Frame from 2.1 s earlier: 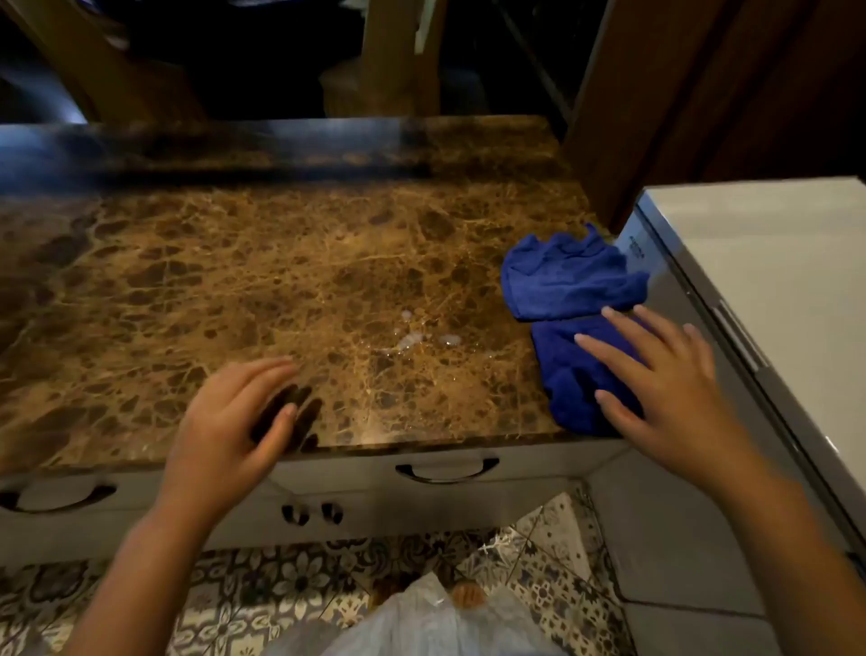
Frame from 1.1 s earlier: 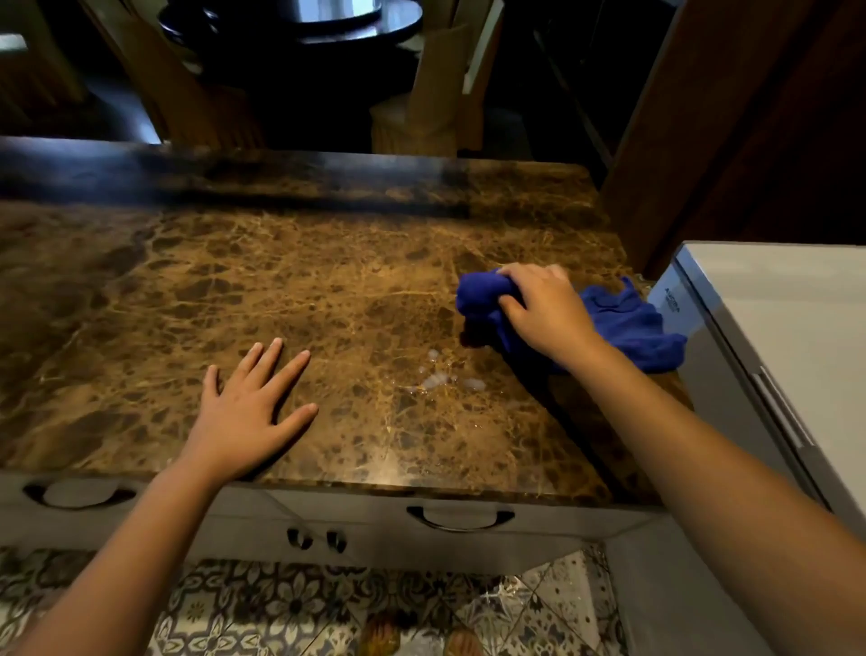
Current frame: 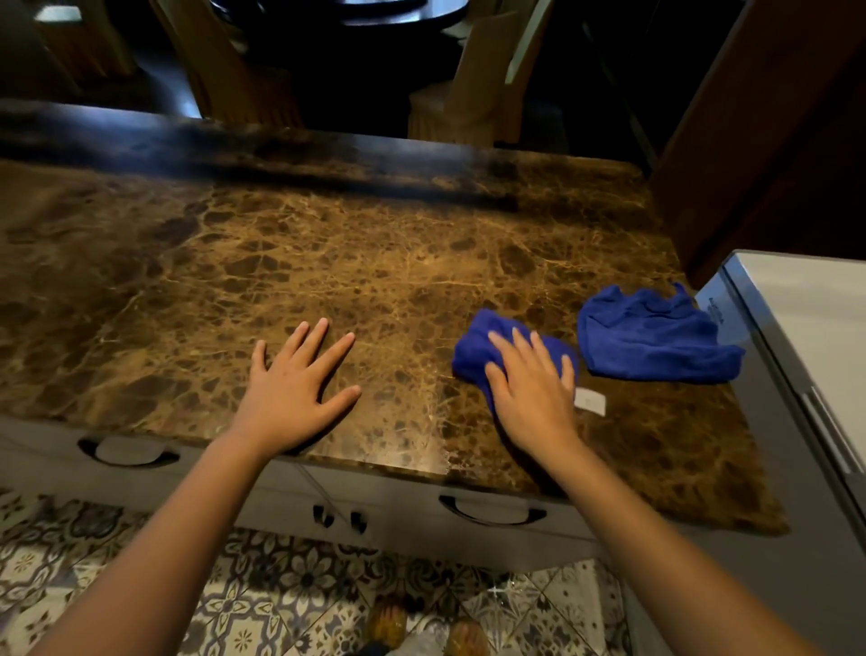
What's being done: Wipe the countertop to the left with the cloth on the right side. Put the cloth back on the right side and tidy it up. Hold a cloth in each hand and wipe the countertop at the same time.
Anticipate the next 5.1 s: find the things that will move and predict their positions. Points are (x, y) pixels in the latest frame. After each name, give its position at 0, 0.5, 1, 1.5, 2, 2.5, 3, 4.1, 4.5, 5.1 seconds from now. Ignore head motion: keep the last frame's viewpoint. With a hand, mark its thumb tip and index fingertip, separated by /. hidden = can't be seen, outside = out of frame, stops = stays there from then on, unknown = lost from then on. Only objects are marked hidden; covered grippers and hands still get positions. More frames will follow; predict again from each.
dark blue cloth with white tag: (514, 363) (416, 401) (497, 479) (793, 392) (670, 447) (668, 441) (681, 441) (691, 448) (716, 454) (716, 454)
blue cloth with hanging loop: (654, 338) (654, 338) (654, 338) (654, 338) (654, 338) (654, 338) (654, 338) (649, 335) (481, 317) (352, 297)
left hand: (358, 383)/(353, 330) (342, 376)/(350, 332) (347, 369)/(353, 332) (503, 419)/(494, 362) (505, 427)/(495, 366) (510, 430)/(494, 366) (519, 431)/(498, 362) (641, 348)/(651, 324) (475, 335)/(478, 312) (351, 310)/(354, 287)
right hand: (490, 357)/(493, 330) (402, 422)/(374, 385) (503, 471)/(470, 432) (827, 399)/(809, 330) (677, 450)/(648, 408) (680, 439)/(684, 376) (654, 462)/(672, 379) (677, 461)/(662, 386) (597, 431)/(561, 363) (580, 412)/(567, 355)

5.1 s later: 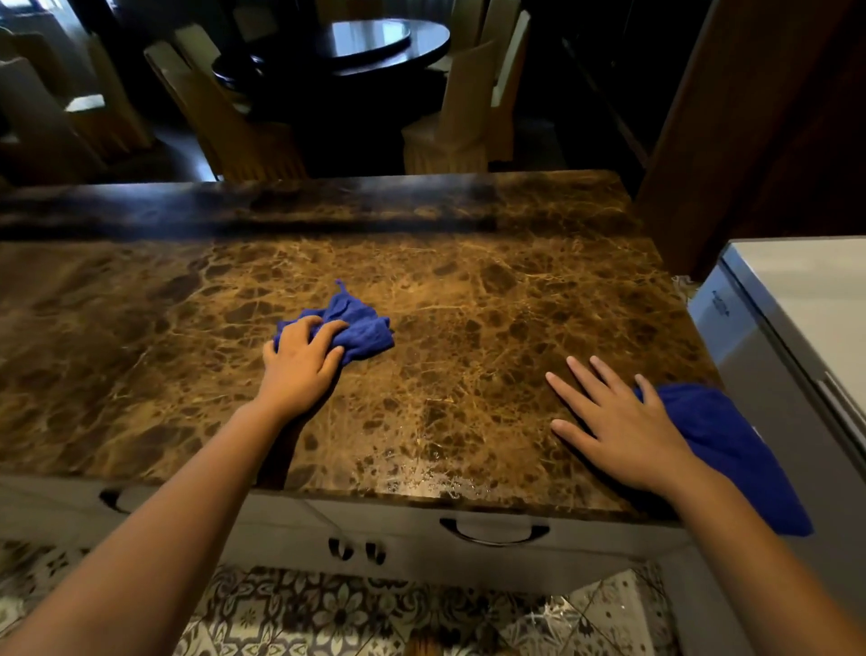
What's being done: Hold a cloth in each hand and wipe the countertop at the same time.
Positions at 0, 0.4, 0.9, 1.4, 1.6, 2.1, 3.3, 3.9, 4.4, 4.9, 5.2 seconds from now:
dark blue cloth with white tag: (724, 450) (724, 450) (724, 450) (724, 450) (724, 450) (724, 450) (695, 450) (697, 451) (696, 452) (694, 453) (702, 452)
blue cloth with hanging loop: (338, 331) (347, 324) (347, 312) (402, 417) (400, 450) (332, 423) (468, 457) (377, 455) (405, 326) (528, 358) (544, 432)
left hand: (338, 344)/(340, 322) (348, 328)/(355, 299) (363, 326)/(371, 299) (417, 451)/(440, 411) (411, 487)/(434, 442) (341, 435)/(357, 392) (477, 488)/(509, 455) (360, 449)/(390, 419) (428, 335)/(431, 301) (551, 382)/(567, 344) (571, 472)/(600, 428)
right hand: (555, 423)/(547, 366) (584, 406)/(577, 354) (590, 417)/(584, 372) (583, 425)/(579, 375) (584, 425)/(582, 376) (586, 423)/(583, 376) (621, 426)/(614, 379) (622, 426)/(616, 378) (625, 425)/(617, 378) (631, 422)/(620, 377) (645, 422)/(628, 374)

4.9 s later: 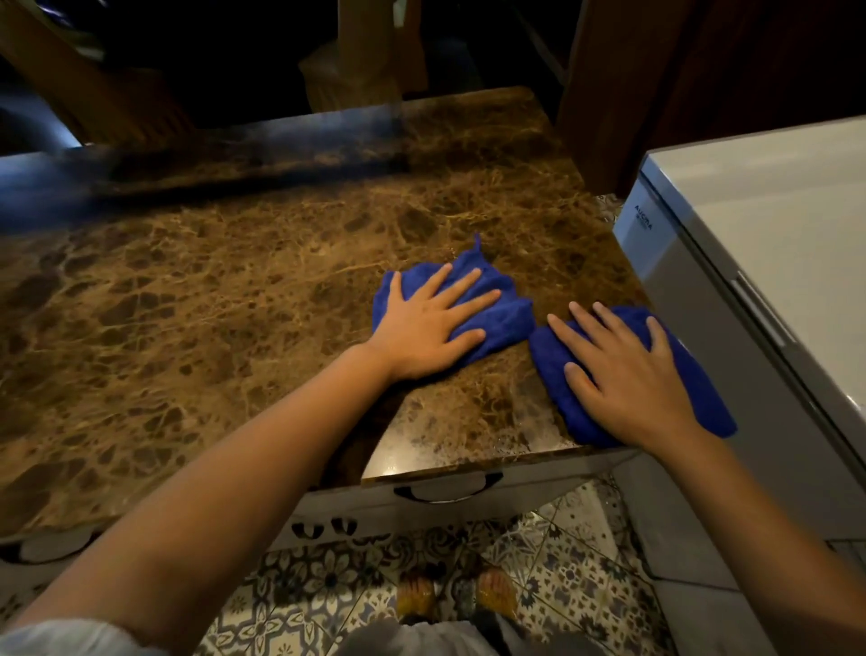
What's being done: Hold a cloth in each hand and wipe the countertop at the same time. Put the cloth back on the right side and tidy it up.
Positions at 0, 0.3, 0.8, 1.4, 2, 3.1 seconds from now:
blue cloth with hanging loop: (456, 310) (481, 386) (472, 464) (374, 391) (453, 298) (579, 262)
left hand: (484, 331)/(497, 286) (514, 420)/(537, 370) (483, 504)/(513, 467) (380, 393)/(393, 352) (477, 316)/(485, 272) (496, 261)/(494, 227)
right hand: (567, 359)/(553, 313) (580, 356)/(560, 309) (581, 360)/(559, 309) (580, 358)/(560, 308) (577, 369)/(569, 326) (578, 372)/(565, 324)

